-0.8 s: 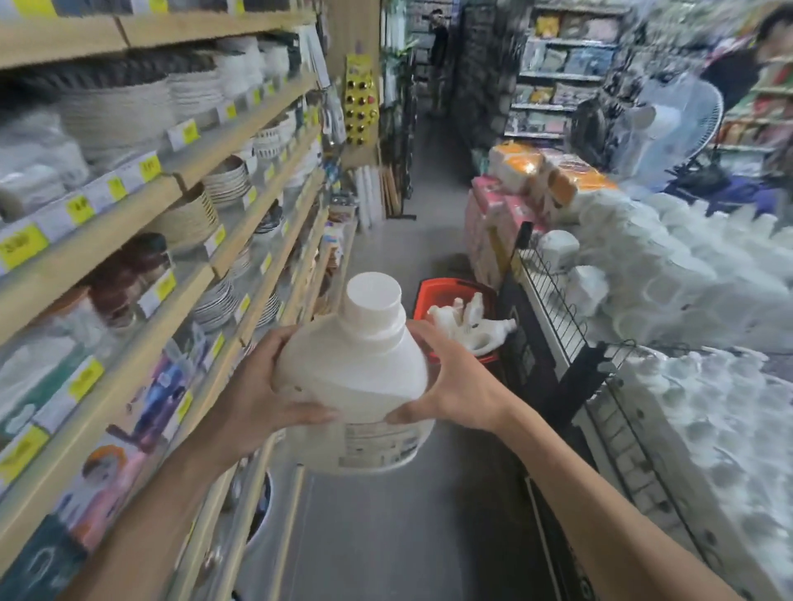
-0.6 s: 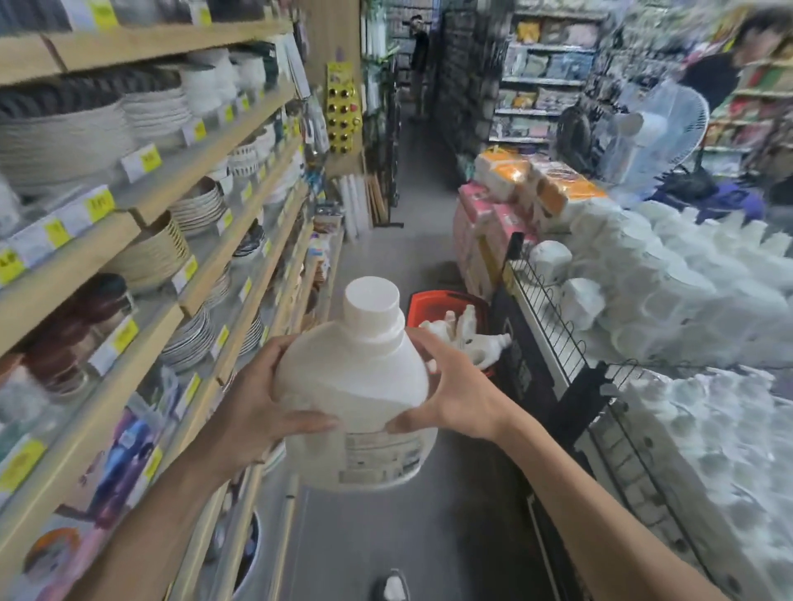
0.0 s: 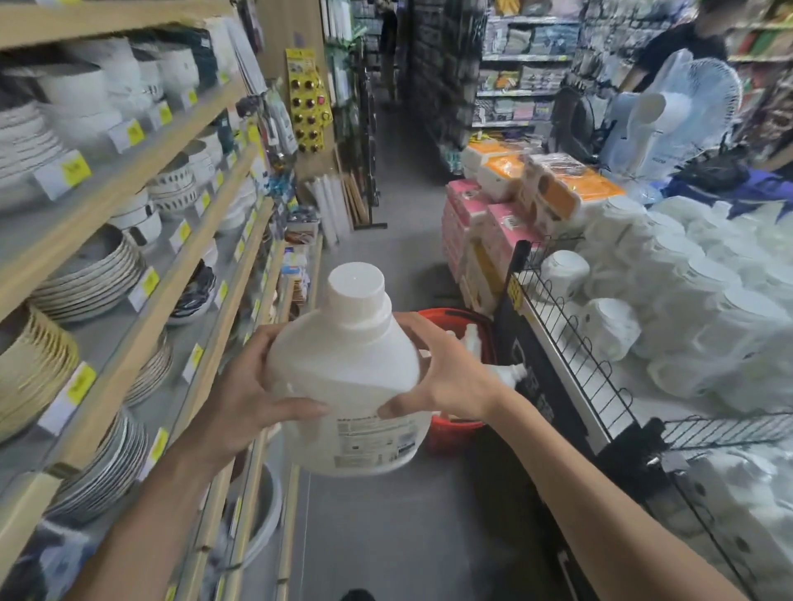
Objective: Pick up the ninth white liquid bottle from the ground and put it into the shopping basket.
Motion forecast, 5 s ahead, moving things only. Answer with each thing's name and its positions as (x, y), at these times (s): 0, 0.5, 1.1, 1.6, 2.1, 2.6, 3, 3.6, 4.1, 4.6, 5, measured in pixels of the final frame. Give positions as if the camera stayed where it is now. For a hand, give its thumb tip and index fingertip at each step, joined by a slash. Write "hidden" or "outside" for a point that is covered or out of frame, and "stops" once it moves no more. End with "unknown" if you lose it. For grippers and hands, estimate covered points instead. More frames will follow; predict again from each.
large white detergent bottle: (349, 378) (329, 270) (355, 205) (399, 168) (443, 165) (457, 161) (445, 159) (444, 180) (448, 233) (447, 293) (445, 304)
left hand: (326, 417)/(309, 332) (310, 278)/(307, 242) (337, 208)/(341, 184) (384, 170)/(391, 150) (424, 162)/(441, 146) (437, 162)/(463, 147) (428, 160)/(454, 148) (427, 179)/(453, 165) (433, 229)/(459, 221) (436, 293)/(456, 283) (432, 299)/(452, 291)
right hand: (382, 410)/(381, 322) (352, 297)/(358, 244) (369, 229)/(380, 195) (404, 188)/(421, 163) (443, 187)/(468, 164) (445, 178)/(476, 161) (428, 175)/(457, 161) (428, 195)/(462, 187) (435, 248)/(465, 236) (439, 304)/(461, 294) (440, 315)/(464, 307)

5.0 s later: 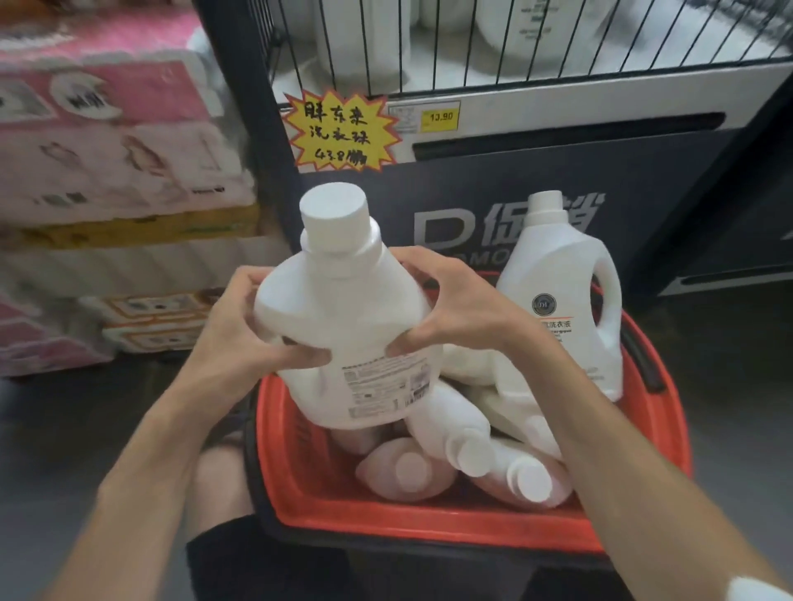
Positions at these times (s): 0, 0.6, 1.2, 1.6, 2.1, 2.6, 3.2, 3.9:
large white detergent bottle: (351, 320) (336, 355) (336, 381) (342, 384) (356, 391) (365, 387) (372, 389) (384, 375)
left hand: (332, 362)/(300, 278) (350, 417)/(279, 317) (350, 430)/(301, 338) (360, 427)/(311, 340) (410, 411)/(358, 345) (424, 385)/(387, 327) (398, 409)/(393, 332) (402, 415)/(399, 315)
right hand: (390, 352)/(376, 258) (391, 374)/(358, 281) (399, 402)/(374, 319) (405, 404)/(377, 322) (444, 394)/(413, 349) (430, 362)/(441, 314) (421, 363)/(453, 297) (432, 373)/(461, 307)

